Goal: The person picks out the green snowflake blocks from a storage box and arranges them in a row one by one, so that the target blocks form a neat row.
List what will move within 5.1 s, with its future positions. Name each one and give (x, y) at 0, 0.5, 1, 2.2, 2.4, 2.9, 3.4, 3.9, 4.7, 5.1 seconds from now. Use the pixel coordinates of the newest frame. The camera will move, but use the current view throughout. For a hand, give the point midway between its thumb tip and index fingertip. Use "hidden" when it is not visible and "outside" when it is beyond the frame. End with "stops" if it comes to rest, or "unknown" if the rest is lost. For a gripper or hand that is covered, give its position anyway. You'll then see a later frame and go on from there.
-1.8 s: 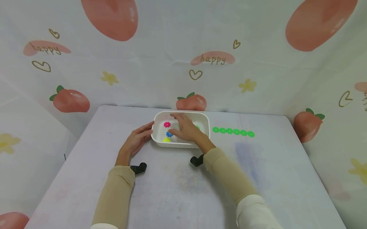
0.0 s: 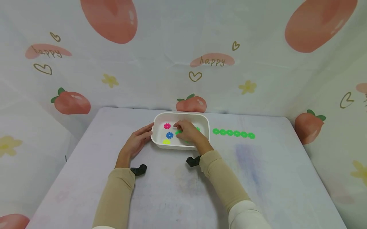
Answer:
green snowflake block: (178, 132) (179, 129) (180, 125) (196, 121) (200, 122) (212, 124) (225, 126) (243, 127) (259, 132) (259, 135)
right hand: (173, 132) (174, 133) (177, 125) (194, 120) (198, 120) (211, 122) (225, 125) (243, 126) (262, 130) (262, 133)

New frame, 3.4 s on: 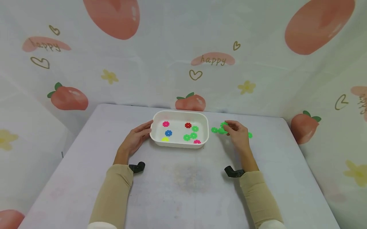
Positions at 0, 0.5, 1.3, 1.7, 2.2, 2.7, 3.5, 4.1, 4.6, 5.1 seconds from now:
green snowflake block: (224, 125) (241, 126) (257, 132) (257, 135) (255, 135) (255, 136) hidden hidden (256, 136) (256, 136)
right hand: (223, 124) (242, 125) (260, 130) (260, 133) (259, 134) (260, 130) (247, 122) (231, 119) (218, 121) (208, 122)

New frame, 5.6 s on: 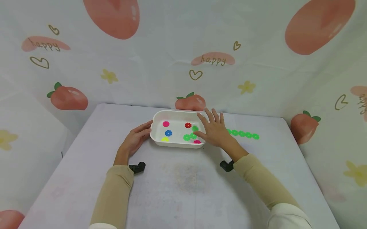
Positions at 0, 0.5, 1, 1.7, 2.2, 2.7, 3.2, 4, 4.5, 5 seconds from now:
green snowflake block: (187, 137) (187, 137) (187, 137) (184, 134) (181, 132) (181, 134) (180, 124) (194, 119) (204, 122) (217, 124)
right hand: (195, 123) (185, 125) (181, 128) (177, 131) (175, 130) (176, 134) (176, 125) (192, 117) (203, 120) (216, 122)

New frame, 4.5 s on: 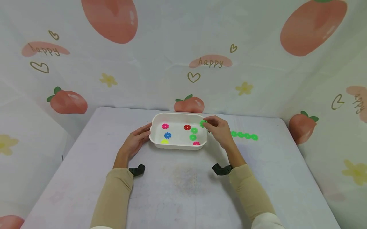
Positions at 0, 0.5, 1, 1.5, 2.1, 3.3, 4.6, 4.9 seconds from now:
green snowflake block: (203, 123) (216, 125) (232, 126) (245, 128) (258, 134) (260, 138) stops
right hand: (202, 121) (215, 123) (232, 125) (245, 127) (260, 132) (266, 132) (233, 118) (223, 119)

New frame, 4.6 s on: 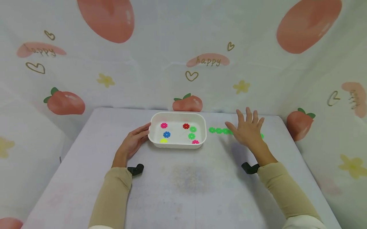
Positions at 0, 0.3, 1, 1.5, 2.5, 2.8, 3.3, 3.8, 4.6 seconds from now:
green snowflake block: (192, 136) (192, 136) (192, 136) (192, 136) hidden hidden (180, 134) stops
right hand: (232, 116) (221, 117) (202, 121) (190, 123) (174, 127) (174, 127) (172, 125) (175, 129) (176, 134)

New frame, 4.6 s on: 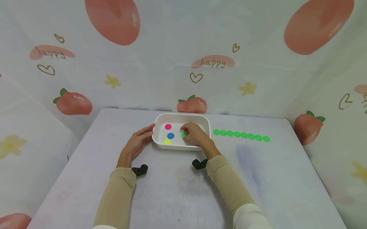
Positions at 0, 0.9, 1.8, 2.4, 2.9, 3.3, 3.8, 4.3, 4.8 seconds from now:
green snowflake block: (184, 135) (180, 137) (181, 128) (194, 124) (204, 125) (212, 127) (222, 132) (232, 133) (243, 135)
right hand: (180, 135) (179, 138) (180, 130) (192, 124) (203, 125) (210, 126) (221, 132) (232, 133) (243, 134)

